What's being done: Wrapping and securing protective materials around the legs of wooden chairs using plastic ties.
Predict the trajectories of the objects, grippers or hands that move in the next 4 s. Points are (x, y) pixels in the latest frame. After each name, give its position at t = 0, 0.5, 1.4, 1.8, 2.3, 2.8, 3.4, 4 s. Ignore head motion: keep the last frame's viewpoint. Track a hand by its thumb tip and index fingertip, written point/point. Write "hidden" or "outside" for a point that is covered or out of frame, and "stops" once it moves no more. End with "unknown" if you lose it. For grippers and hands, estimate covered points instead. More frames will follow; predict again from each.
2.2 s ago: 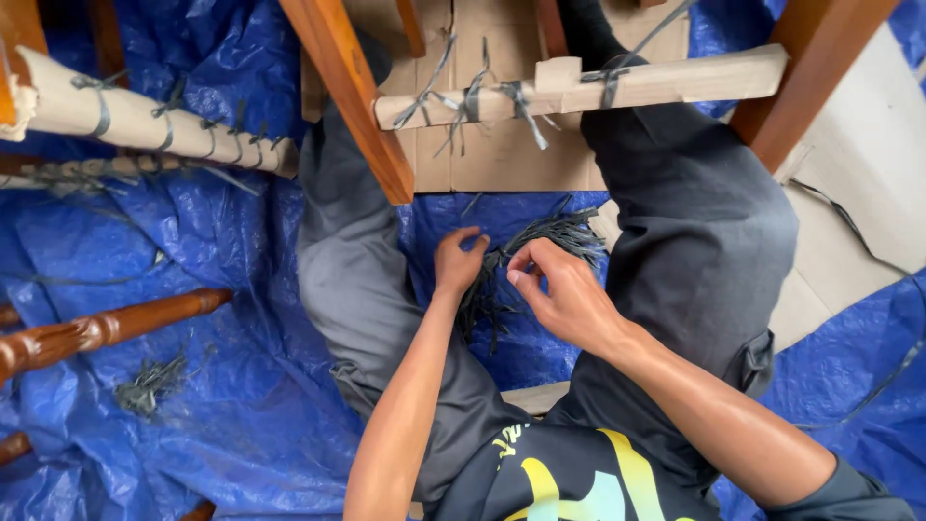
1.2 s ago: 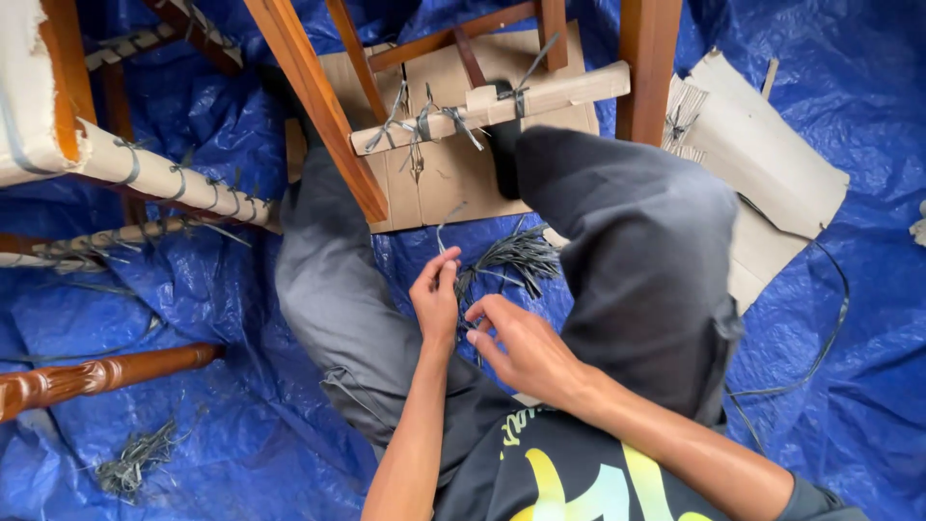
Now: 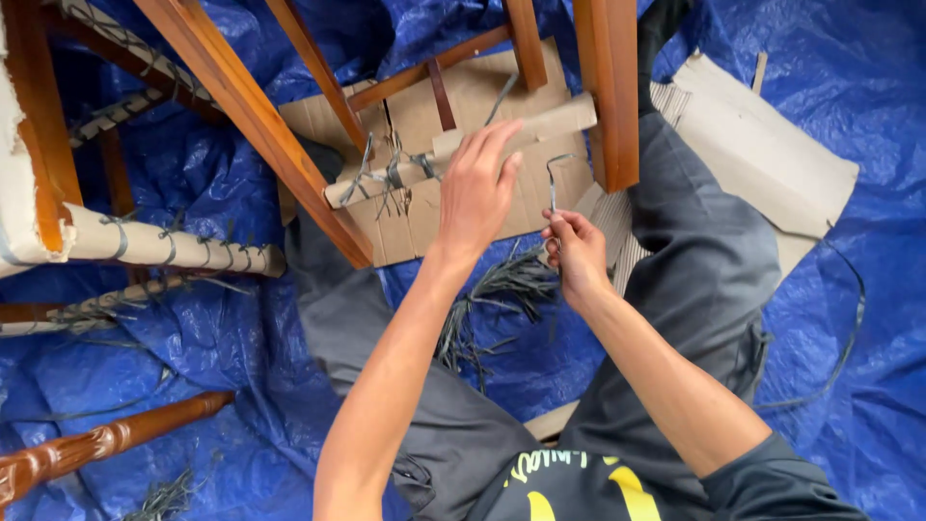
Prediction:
grey plastic tie strip: (553, 195) (527, 99) (524, 104) (520, 98) (513, 96) (524, 99) (524, 117) (522, 126)
left hand: (511, 150)/(514, 121) (530, 131)/(526, 106) (525, 104)/(515, 104) (528, 114)/(517, 106) (518, 99)/(509, 98) (524, 101)/(518, 96) (517, 95)/(509, 91) (514, 92)/(504, 95)
right hand: (555, 217)/(545, 215) (530, 143)/(526, 143) (530, 158)/(517, 171) (536, 57)/(527, 78) (506, 31)/(500, 48) (517, 22)/(505, 41) (594, 51)/(576, 47) (526, 165)/(514, 176)

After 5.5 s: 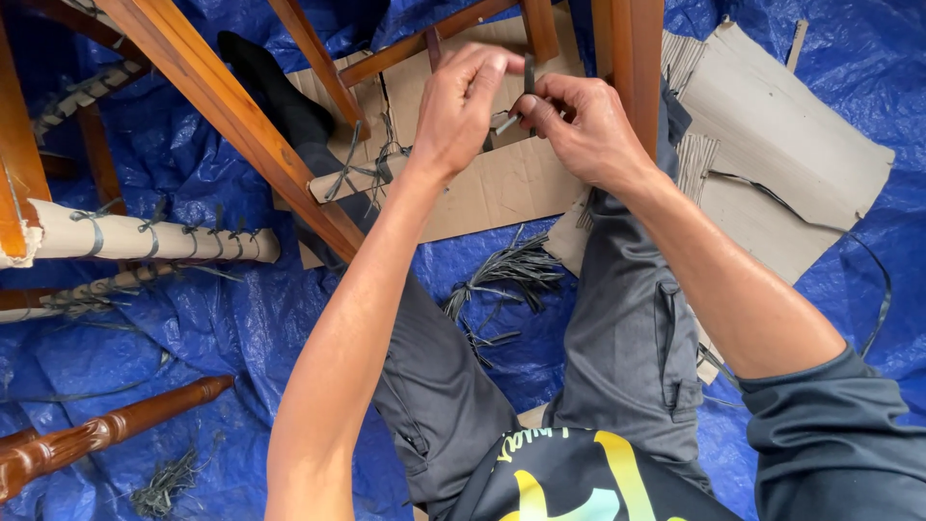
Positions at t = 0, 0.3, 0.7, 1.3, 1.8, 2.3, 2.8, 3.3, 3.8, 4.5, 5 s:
grey plastic tie strip: (518, 113) (519, 121) (536, 112) (523, 115) (527, 133) (529, 121) (519, 123) (517, 108) (519, 112) (525, 128) (532, 121)
left hand: (503, 63)/(511, 68) (512, 96)/(512, 98) (529, 73)/(525, 106) (515, 51)/(501, 69) (528, 89)/(522, 88) (518, 158)/(522, 162) (504, 161)/(500, 171) (517, 75)/(504, 80) (510, 134)/(503, 129) (526, 116)/(523, 89) (513, 106)/(523, 90)
right hand: (521, 102)/(525, 114) (534, 119)/(533, 108) (547, 106)/(541, 96) (544, 156)/(549, 139) (529, 107)/(530, 98) (525, 95)/(538, 95) (522, 96)/(526, 101) (525, 121)/(522, 114) (524, 104)/(531, 106) (537, 118)/(538, 109) (541, 115)/(536, 102)

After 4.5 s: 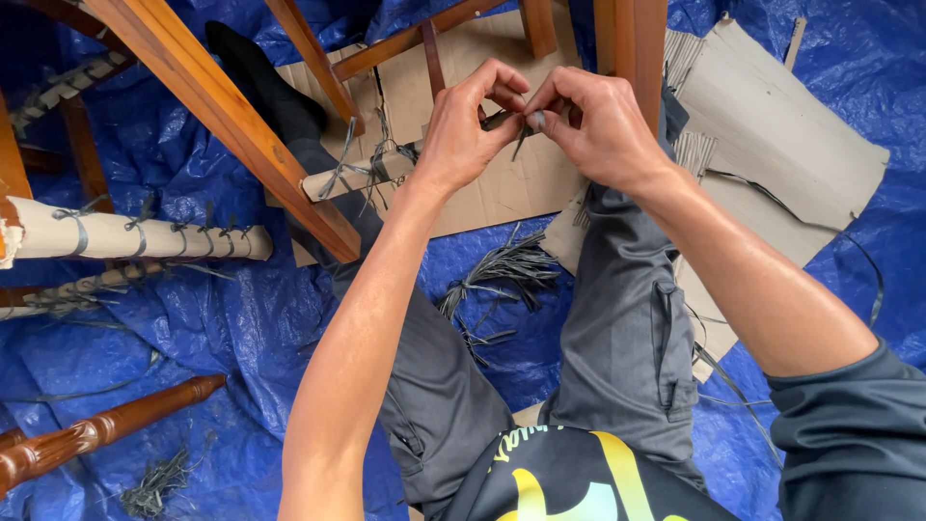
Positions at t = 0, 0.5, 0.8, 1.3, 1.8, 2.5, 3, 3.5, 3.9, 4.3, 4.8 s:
grey plastic tie strip: hidden hidden hidden hidden hidden hidden hidden hidden (573, 233) (598, 239) (648, 236)
bundle of grey plastic ties: (492, 266) (492, 266) (492, 266) (492, 266) (492, 266) (500, 274) (516, 274) (528, 281) (526, 282) (520, 275) (567, 262)
left hand: (527, 117)/(524, 89) (514, 106)/(524, 89) (522, 107)/(530, 95) (520, 107)/(511, 101) (516, 107)/(505, 103) (496, 293)/(482, 295) (503, 301)/(496, 280) (505, 301)/(507, 285) (498, 308)/(497, 288) (489, 305)/(486, 287) (528, 279)/(548, 287)
right hand: (538, 119)/(540, 109) (543, 115)/(537, 103) (544, 113)/(545, 105) (545, 145)/(553, 144) (549, 163)/(558, 168) (520, 289)/(523, 287) (540, 254)/(545, 257) (541, 246)/(541, 250) (569, 230)/(557, 238) (628, 221)/(611, 230) (701, 226)/(672, 229)

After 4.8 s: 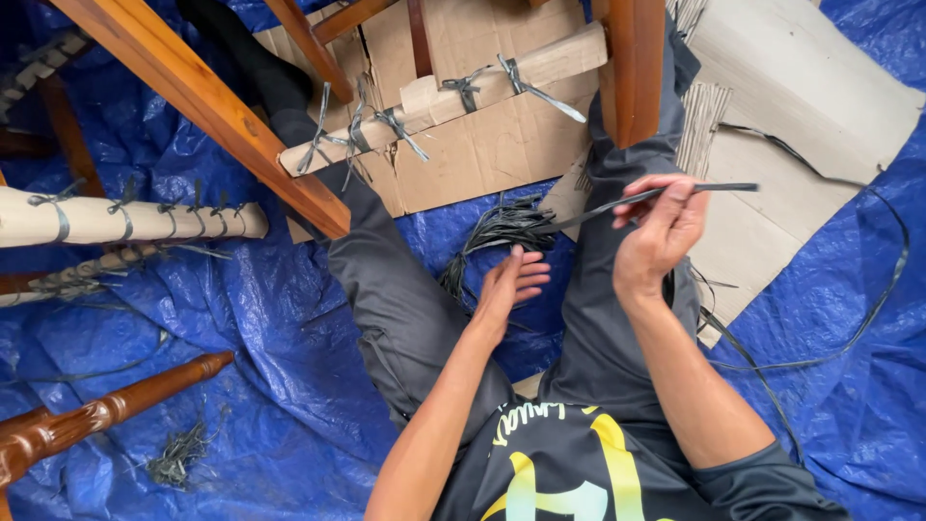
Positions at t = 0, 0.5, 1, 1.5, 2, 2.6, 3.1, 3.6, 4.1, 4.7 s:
grey plastic tie strip: (637, 198) (487, 227) (558, 222) (545, 88) (548, 67) (552, 85) (547, 76) (542, 57) (549, 67) (547, 69)
left hand: (518, 249)/(539, 256) (498, 218)/(528, 227) (521, 121)/(519, 110) (544, 97)/(549, 37) (550, 40)/(522, 7) (540, 74)/(541, 56) (538, 80)/(543, 63) (534, 62)/(542, 41) (545, 41)/(540, 48) (538, 26)/(521, 47)
right hand: (693, 184)/(663, 190) (611, 204)/(668, 181) (561, 226)/(555, 232) (553, 92)/(544, 85) (556, 71)/(554, 91) (571, 74)/(561, 93) outside outside (548, 94)/(549, 66) (557, 108)/(556, 121)

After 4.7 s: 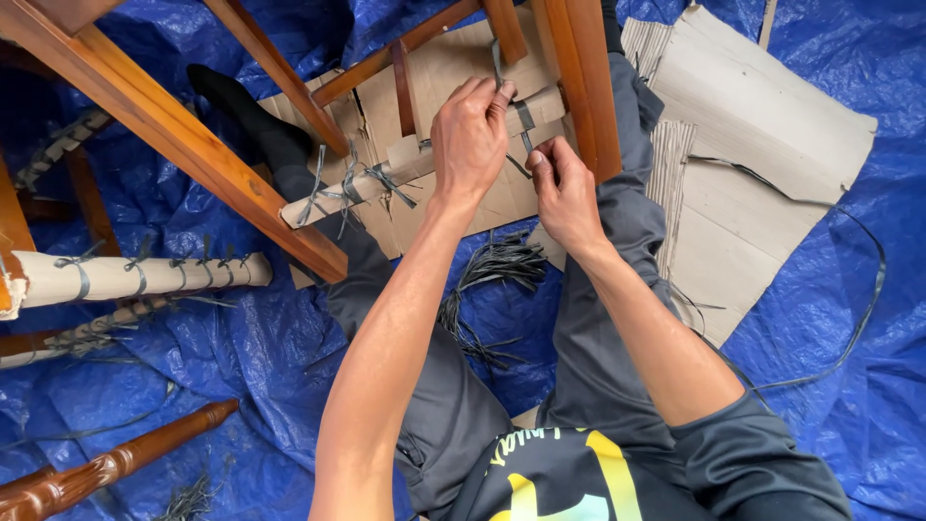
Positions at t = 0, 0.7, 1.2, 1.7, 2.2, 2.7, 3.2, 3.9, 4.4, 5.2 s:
grey plastic tie strip: (524, 120) (531, 117) (516, 120) (532, 113) (522, 111) (526, 109) (518, 95) (510, 111) (531, 94) (506, 110)
left hand: (512, 86)/(499, 104) (527, 127)/(521, 111) (527, 77)/(524, 74) (527, 68)/(513, 116) (485, 54)/(479, 62) (518, 87)/(517, 80) (522, 102)/(506, 99) (519, 113)/(498, 106) (504, 105)/(510, 93) (510, 113)/(503, 99)
right hand: (536, 153)/(536, 165) (554, 100)/(560, 100) (525, 105)/(529, 115) (546, 106)/(537, 94) (538, 129)/(545, 125) (547, 98)/(566, 106) (515, 120)/(525, 115) (516, 115)/(516, 108) (524, 99)/(523, 104) (516, 124)/(525, 113)

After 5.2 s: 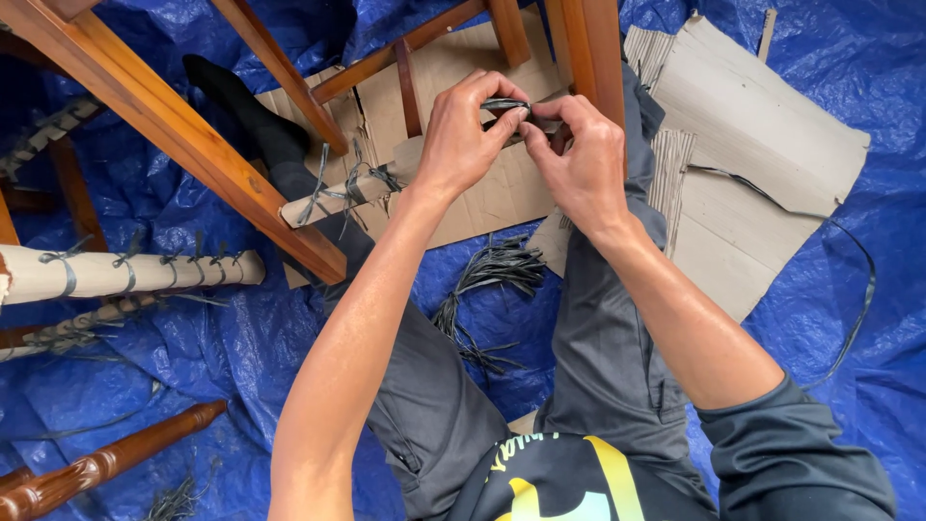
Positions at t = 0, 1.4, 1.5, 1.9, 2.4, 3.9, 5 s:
left hand: (522, 112)/(516, 98) (513, 134)/(507, 124) (513, 134)/(506, 125) (508, 138)/(499, 123) (397, 284)/(393, 277) (354, 327)/(342, 318) (352, 332)/(344, 323)
right hand: (529, 123)/(538, 113) (531, 90)/(545, 88) (544, 75)/(559, 74) (562, 84)/(576, 86) (694, 83)/(699, 84) (607, 42)/(614, 45) (612, 58)/(614, 50)

